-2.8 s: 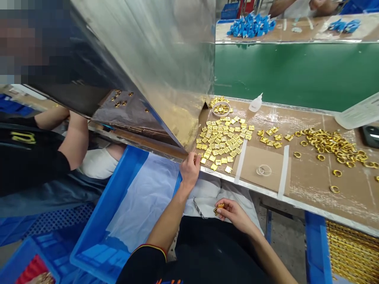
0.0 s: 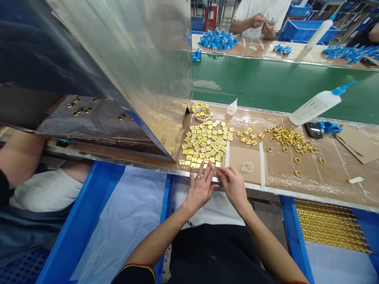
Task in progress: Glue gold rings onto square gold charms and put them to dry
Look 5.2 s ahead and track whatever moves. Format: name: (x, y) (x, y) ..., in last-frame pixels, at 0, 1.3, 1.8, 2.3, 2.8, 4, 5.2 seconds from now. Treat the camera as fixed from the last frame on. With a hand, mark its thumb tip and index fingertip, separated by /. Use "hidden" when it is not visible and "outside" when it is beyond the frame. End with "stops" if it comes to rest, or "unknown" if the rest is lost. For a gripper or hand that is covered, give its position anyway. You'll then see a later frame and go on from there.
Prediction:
left hand: (216, 184)/(215, 166) (161, 166)/(158, 163) (84, 140)/(84, 136) (112, 155)/(119, 150) (208, 186)/(210, 172) (228, 139)/(230, 142) (241, 193)/(245, 183)
right hand: (219, 171)/(215, 171) (215, 177)/(218, 175) (214, 175)/(217, 174) (214, 178)/(212, 177) (219, 179)/(213, 179) (234, 193)/(228, 193) (254, 192)/(243, 198)

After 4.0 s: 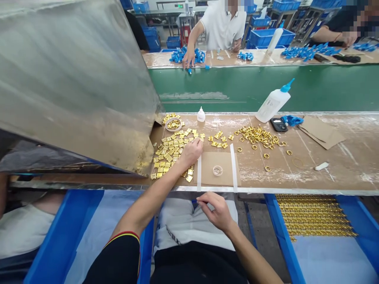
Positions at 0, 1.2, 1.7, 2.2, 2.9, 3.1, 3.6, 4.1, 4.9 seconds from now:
square gold charm: hidden (206, 194) (211, 194) (210, 184) (209, 181) stops
thin glue applicator stick: hidden hidden hidden (218, 171) (223, 168) (220, 174) (212, 179) stops
left hand: (199, 145)/(202, 148) (207, 200)/(210, 189) (214, 199)/(216, 190) (214, 187)/(214, 181) (212, 184)/(212, 178) stops
right hand: (202, 201)/(196, 202) (217, 197)/(212, 204) (217, 188)/(216, 199) (220, 168)/(215, 170) (229, 164)/(226, 167) (227, 170)/(225, 172) (217, 176)/(214, 177) (215, 179)/(212, 179) (214, 179)/(212, 179)

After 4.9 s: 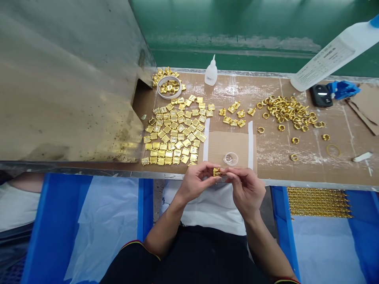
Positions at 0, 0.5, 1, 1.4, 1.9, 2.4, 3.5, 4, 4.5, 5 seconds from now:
thin glue applicator stick: (224, 174) (226, 172) (232, 157) (238, 158) (240, 159) (228, 172) (244, 159) (226, 174) (223, 173) (223, 173)
right hand: (228, 172)/(226, 173) (234, 171)/(232, 171) (232, 154)/(229, 158) (243, 153)/(240, 160) (250, 156)/(247, 161) (239, 169)/(235, 173) (255, 157)/(250, 161) (234, 171)/(231, 174) (228, 173)/(226, 173) (229, 173)/(227, 174)

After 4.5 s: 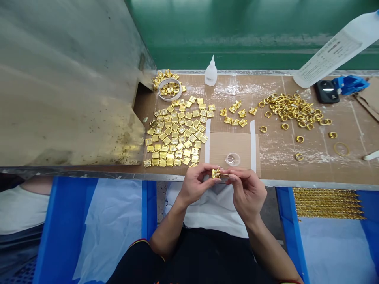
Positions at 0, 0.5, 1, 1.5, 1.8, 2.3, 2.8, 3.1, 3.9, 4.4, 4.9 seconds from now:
thin glue applicator stick: (224, 174) (224, 174) (224, 176) (225, 174) (236, 159) (234, 160) (240, 157) (243, 164) (225, 173) stops
right hand: (230, 174)/(228, 174) (231, 174)/(228, 175) (231, 176)/(227, 180) (231, 175)/(228, 178) (241, 159)/(238, 163) (239, 156)/(236, 163) (249, 150)/(245, 157) (254, 158)/(248, 164) (232, 168)/(229, 172) stops

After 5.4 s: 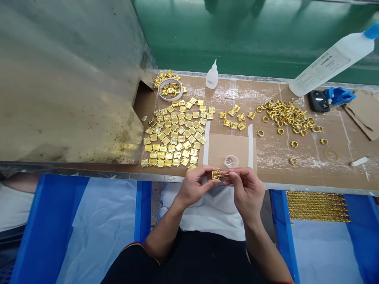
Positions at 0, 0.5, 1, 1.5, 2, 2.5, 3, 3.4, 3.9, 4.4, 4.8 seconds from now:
thin glue applicator stick: (224, 175) (224, 176) (222, 175) (222, 175) (248, 154) (245, 159) (240, 165) (238, 167) (250, 174) (224, 178) (223, 178)
right hand: (231, 171)/(228, 174) (230, 172)/(227, 174) (227, 172)/(225, 174) (229, 171)/(226, 174) (255, 153)/(251, 156) (248, 166)/(243, 168) (244, 177)/(234, 171) (243, 182)/(232, 175) (258, 178)/(257, 177) (229, 180)/(227, 179) (228, 179)/(225, 180)

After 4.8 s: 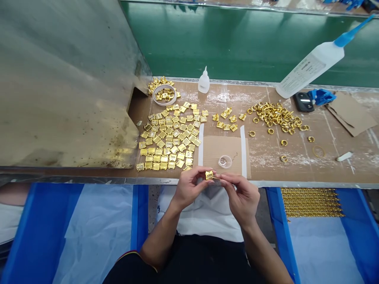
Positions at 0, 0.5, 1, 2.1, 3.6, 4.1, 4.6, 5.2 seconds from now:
square gold charm: (209, 175) (210, 175) (209, 175) (209, 176) (79, 269) outside outside (139, 232)
thin glue applicator stick: (217, 177) (217, 177) (217, 177) (234, 169) hidden hidden hidden hidden
left hand: (215, 181)/(214, 172) (214, 180)/(214, 172) (214, 181)/(214, 172) (213, 181)/(212, 172) (75, 280)/(89, 254) outside/(42, 279) outside/(68, 264) (135, 259)/(154, 207)
right hand: (222, 178)/(218, 179) (223, 178)/(219, 179) (221, 176)/(218, 177) (241, 183)/(229, 178) outside unknown

